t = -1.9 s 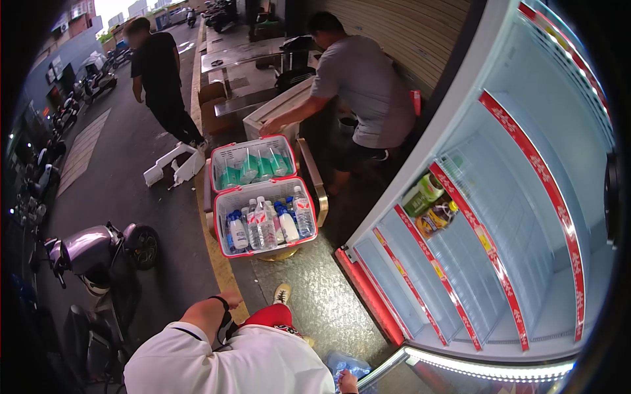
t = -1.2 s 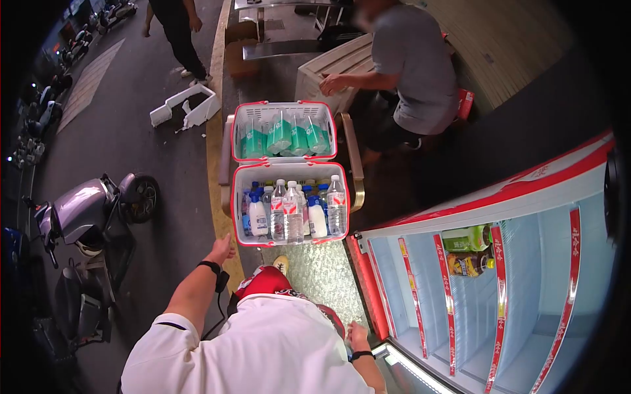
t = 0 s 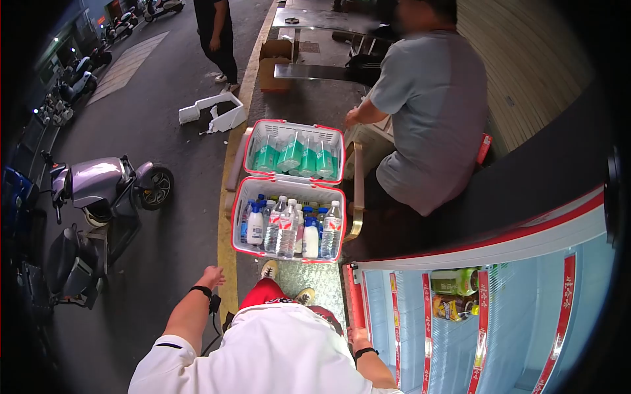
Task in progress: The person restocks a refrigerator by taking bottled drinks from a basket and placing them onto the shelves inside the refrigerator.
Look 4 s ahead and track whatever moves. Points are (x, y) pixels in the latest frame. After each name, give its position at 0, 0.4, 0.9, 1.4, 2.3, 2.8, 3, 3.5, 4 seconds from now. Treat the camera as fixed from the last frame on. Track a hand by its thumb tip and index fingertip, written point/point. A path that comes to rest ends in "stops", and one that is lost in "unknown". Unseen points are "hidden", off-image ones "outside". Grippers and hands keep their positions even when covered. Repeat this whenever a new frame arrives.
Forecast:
left hand: (222, 268)/(222, 271) (225, 245)/(226, 251) (236, 236)/(235, 237) (233, 221)/(220, 217) (235, 212)/(232, 211) (237, 217)/(234, 219) (235, 218)/(232, 218) (232, 219)/(229, 219) (230, 233)/(215, 228)
right hand: (350, 325)/(347, 329) (336, 316)/(331, 321) (326, 321)/(322, 325) (334, 305)/(329, 309) (354, 220)/(358, 229) (354, 222)/(356, 231) (353, 218)/(355, 226) (351, 224)/(353, 231) (345, 255)/(351, 256)

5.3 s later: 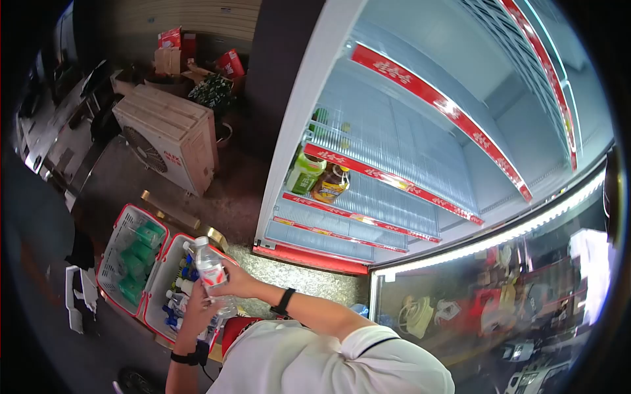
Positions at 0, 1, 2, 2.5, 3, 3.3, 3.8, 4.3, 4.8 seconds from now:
clear water bottle with red-white label: (212, 273) (384, 152) (338, 108) (356, 110) (357, 105) (355, 101) (361, 101) (345, 104) (339, 103)
left hand: (221, 302)/(207, 277) (380, 178)/(372, 131) (328, 153)/(317, 120) (328, 149)/(321, 116) (332, 153)/(324, 117) (328, 151)/(317, 118) (338, 154)/(333, 120) (339, 157)/(327, 124) (342, 172)/(328, 137)
right hand: (212, 294)/(212, 265) (382, 167)/(400, 138) (330, 133)/(345, 101) (340, 123)/(366, 107) (344, 116)/(361, 101) (351, 116)/(354, 95) (346, 117)/(363, 92) (333, 116)/(347, 95) (334, 123)/(348, 95)

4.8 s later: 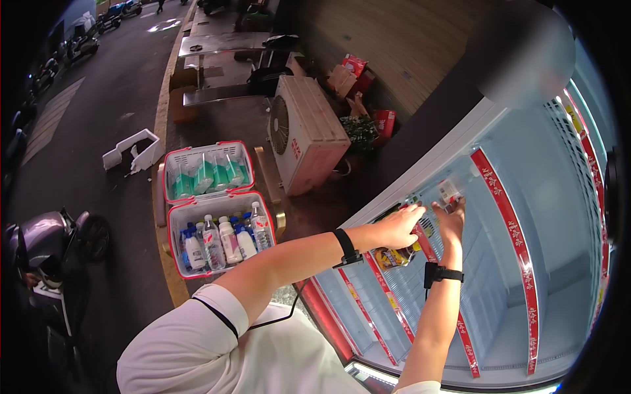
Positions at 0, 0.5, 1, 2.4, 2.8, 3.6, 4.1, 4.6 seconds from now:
clear water bottle with red-white label: (213, 243) (213, 243) (213, 243) (224, 214) (316, 207) (414, 260) (426, 265) (469, 243)
left hand: (416, 238)/(424, 208) (277, 254)/(278, 247) (202, 253)/(192, 246) (227, 218)/(220, 204) (317, 204)/(322, 191) (383, 291)/(398, 272) (410, 294)/(417, 276) (445, 258)/(458, 231)
right hand: (433, 203)/(455, 193) (394, 243)/(410, 233) (278, 247)/(282, 239) (259, 236)/(264, 228) (306, 234)/(314, 208) (418, 290)/(433, 257) (433, 290)/(446, 268) (460, 250)/(483, 243)

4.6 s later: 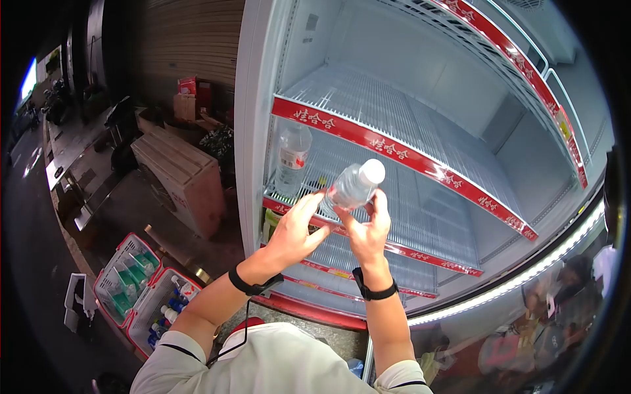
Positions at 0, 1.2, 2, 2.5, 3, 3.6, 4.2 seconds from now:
clear water bottle with red-white label: (350, 189) (328, 174) (313, 148) hidden hidden hidden hidden
left hand: (330, 227)/(323, 191) (298, 182)/(276, 143) (292, 192)/(270, 156) (288, 215)/(277, 180) (164, 303)/(157, 295) (166, 348)/(155, 347) (198, 289)/(182, 296)
right hand: (339, 209)/(361, 182) (310, 195)/(332, 169) (301, 168)/(308, 143) (287, 179)/(310, 145) (293, 210)/(311, 176) (281, 178)/(305, 157) (290, 244)/(308, 222)

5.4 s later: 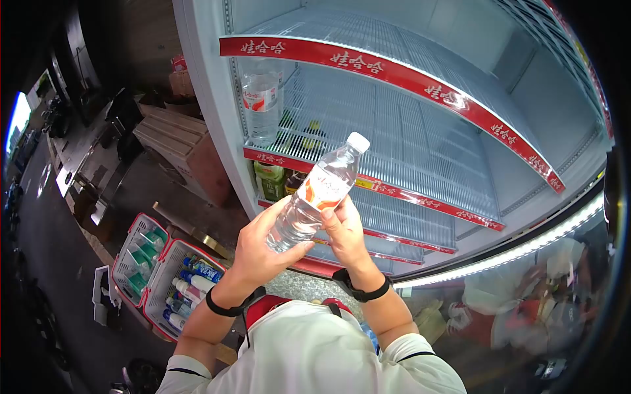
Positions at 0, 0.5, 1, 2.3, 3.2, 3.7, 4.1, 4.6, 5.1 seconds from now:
clear water bottle with red-white label: (317, 194) (346, 153) (308, 75) hidden hidden hidden hidden hidden hidden
white milk bottle with blue cap: (175, 319) (175, 319) (175, 319) (175, 319) (169, 310) (203, 277) (195, 252) (310, 122) (289, 117)
white milk bottle with blue cap: (200, 283) (200, 283) (200, 283) (200, 283) (200, 283) (200, 283) (205, 292) (205, 284) (164, 245)
left hand: (309, 245)/(291, 197) (315, 195)/(289, 147) (283, 162)/(268, 120) (184, 267)/(183, 266) (175, 312)/(176, 314) (189, 281)/(192, 290) (203, 274)/(192, 278) (200, 274)/(185, 271) (161, 245)/(141, 231)
right hand: (322, 213)/(319, 183) (325, 174)/(347, 132) (296, 86)/(303, 75) (240, 194)/(226, 168) (188, 303)/(196, 301) (199, 275)/(203, 271) (195, 261)/(194, 250) (286, 141)/(311, 116) (271, 137)/(286, 114)

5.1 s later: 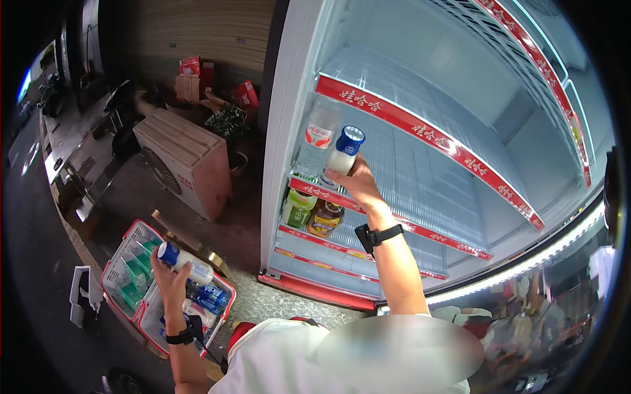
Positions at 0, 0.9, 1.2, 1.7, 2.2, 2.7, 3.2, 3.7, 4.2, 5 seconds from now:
white milk bottle with blue cap: (187, 264) (403, 186) (386, 157) (380, 157) (362, 146) (353, 137) hidden hidden hidden (355, 137)
white bottle with pink label: (199, 313) (199, 313) (199, 313) (199, 313) (199, 313) (199, 313) (199, 313) (199, 313) (190, 309) (317, 262)
left hand: (186, 264)/(161, 246) (346, 214)/(336, 183) (339, 206)/(331, 183) (329, 206)/(321, 183) (338, 210)/(331, 185) (327, 200)/(325, 167) (273, 231)/(270, 202) (192, 315)/(192, 325) (198, 311)/(195, 313) (310, 293)/(308, 257)
right hand: (328, 174)/(337, 153) (386, 200)/(399, 179) (374, 170)/(384, 147) (367, 158)/(382, 141) (363, 163)/(366, 140) (354, 163)/(356, 141) (383, 163)/(388, 150) (218, 307)/(218, 299) (211, 312)/(217, 305) (315, 288)/(315, 248)

